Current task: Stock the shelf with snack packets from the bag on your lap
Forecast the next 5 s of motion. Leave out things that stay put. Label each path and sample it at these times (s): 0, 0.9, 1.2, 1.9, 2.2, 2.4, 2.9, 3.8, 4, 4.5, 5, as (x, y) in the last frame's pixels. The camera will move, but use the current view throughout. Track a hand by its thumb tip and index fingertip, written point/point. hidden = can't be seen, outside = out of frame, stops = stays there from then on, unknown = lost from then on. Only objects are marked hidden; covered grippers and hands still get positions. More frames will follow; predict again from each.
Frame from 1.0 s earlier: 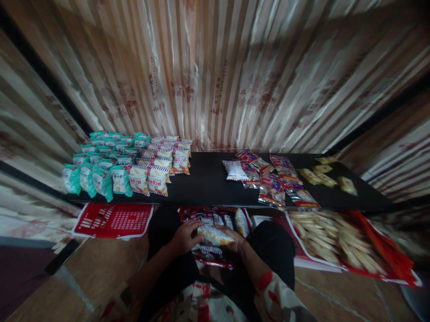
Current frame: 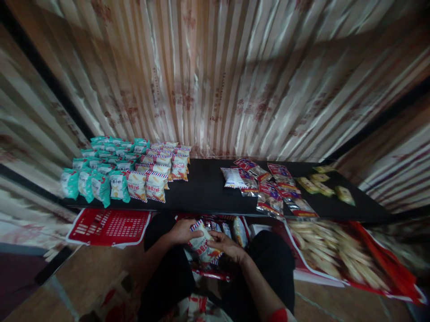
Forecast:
white snack packet with striped edges: (204, 243) (201, 223) (199, 217) (191, 205) (190, 201) (189, 197) (186, 184) (181, 176) stops
left hand: (202, 234)/(198, 233) (196, 214)/(196, 213) (195, 214)/(195, 211) (187, 207)/(186, 204) (184, 204)/(184, 200) (181, 202)/(181, 197) (181, 202)/(177, 190) (179, 196)/(176, 185) (179, 196)/(176, 185) (180, 197)/(177, 184) (180, 200)/(179, 189)
right hand: (208, 244)/(203, 239) (207, 223)/(203, 220) (204, 217)/(200, 213) (191, 208)/(190, 204) (187, 204)/(189, 202) (186, 202)/(188, 200) (183, 190)/(186, 188) (178, 181)/(182, 177) (179, 180)/(184, 173) (179, 181)/(181, 176) (183, 188)/(189, 182)

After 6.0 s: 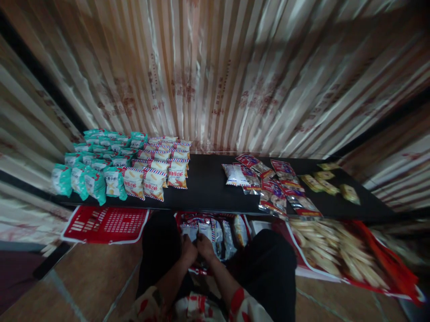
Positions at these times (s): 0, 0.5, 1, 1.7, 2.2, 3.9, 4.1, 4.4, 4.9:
white snack packet with striped edges: (190, 233) (191, 232) (195, 231) (204, 236) (207, 235) (205, 247) (205, 247) (207, 242) (206, 228)
left hand: (193, 246)/(188, 236) (192, 244)/(191, 232) (192, 242)/(190, 229) (198, 247)/(201, 233) (196, 249)/(204, 233) (199, 234)/(197, 233) (201, 235)/(199, 235) (200, 231)/(199, 228) (200, 221)/(197, 216)

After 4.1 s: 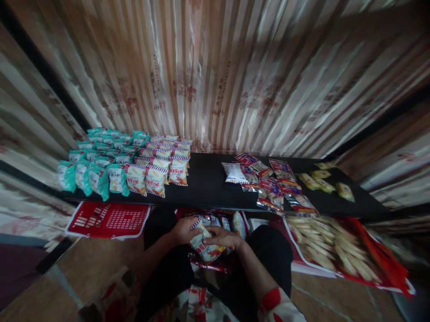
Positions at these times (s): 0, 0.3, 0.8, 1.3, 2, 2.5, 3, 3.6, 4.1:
white snack packet with striped edges: (205, 241) (206, 236) (206, 223) (202, 211) (187, 195) (182, 185) (179, 180) stops
left hand: (201, 230)/(198, 229) (200, 225)/(199, 223) (200, 216)/(197, 212) (198, 219)/(196, 209) (182, 204)/(179, 194) (176, 200)/(172, 188) (175, 206)/(174, 191) (174, 207)/(173, 191) unknown

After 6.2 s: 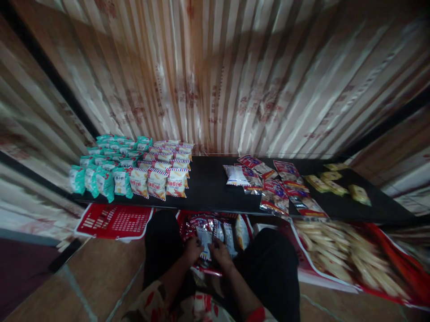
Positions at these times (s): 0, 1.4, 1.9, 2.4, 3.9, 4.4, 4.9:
white snack packet with striped edges: (204, 241) (209, 248) (212, 241) (221, 226) (219, 205) (219, 205) (211, 221)
left hand: (205, 249)/(205, 243) (203, 254)/(205, 246) (208, 236)/(206, 226) (214, 226)/(209, 213) (213, 207)/(213, 199) (220, 215)/(215, 200) (216, 214)/(220, 209)
right hand: (210, 244)/(209, 240) (211, 247)/(215, 233) (219, 246)/(225, 229) (225, 236)/(232, 218) (224, 212)/(224, 203) (223, 215)/(226, 203) (217, 221)/(215, 202)

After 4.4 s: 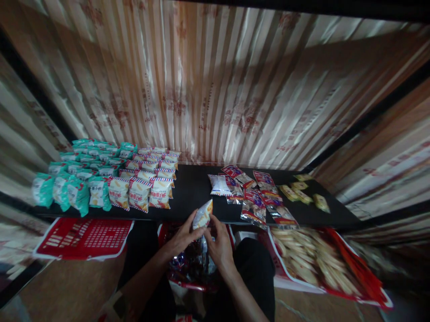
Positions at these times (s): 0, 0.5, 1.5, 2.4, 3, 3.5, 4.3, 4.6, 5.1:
white snack packet with striped edges: (202, 216) (194, 234) (197, 224) (195, 210) (193, 194) (193, 185) (192, 174) (193, 168) (191, 162)
left hand: (202, 228)/(199, 211) (198, 227)/(203, 221) (194, 215)/(194, 213) (195, 209)/(193, 206) (193, 197)/(190, 193) (191, 186)/(189, 186) (188, 177)/(188, 176) (188, 174)/(186, 171) (189, 172)/(187, 168)
right hand: (206, 227)/(209, 214) (199, 234)/(198, 213) (204, 217)/(201, 221) (203, 203)/(200, 213) (199, 192)/(196, 199) (194, 192)/(194, 188) (195, 178)/(194, 179) (195, 173)/(195, 177) (193, 167)/(193, 171)

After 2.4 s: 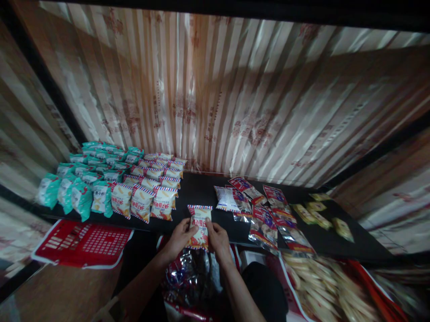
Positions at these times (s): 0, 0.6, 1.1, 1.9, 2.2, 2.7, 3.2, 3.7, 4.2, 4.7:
white snack packet with striped edges: (199, 226) (197, 207) (197, 197) (197, 185) (198, 178) (197, 171) (194, 170) stops
left hand: (199, 226)/(196, 221) (197, 210)/(193, 206) (195, 198)/(193, 197) (193, 187)/(192, 186) (193, 184)/(191, 181) (194, 182)/(192, 177) (193, 181)/(191, 176) (193, 182)/(191, 177) (195, 194)/(197, 190) (193, 225)/(199, 220)
right hand: (207, 220)/(203, 229) (204, 206)/(200, 213) (199, 205)/(198, 200) (200, 189)/(199, 190) (200, 184)/(199, 188) (198, 177)/(198, 180) (197, 175)/(196, 176) (196, 177)/(197, 177) (201, 188)/(203, 185) (201, 216)/(197, 211)

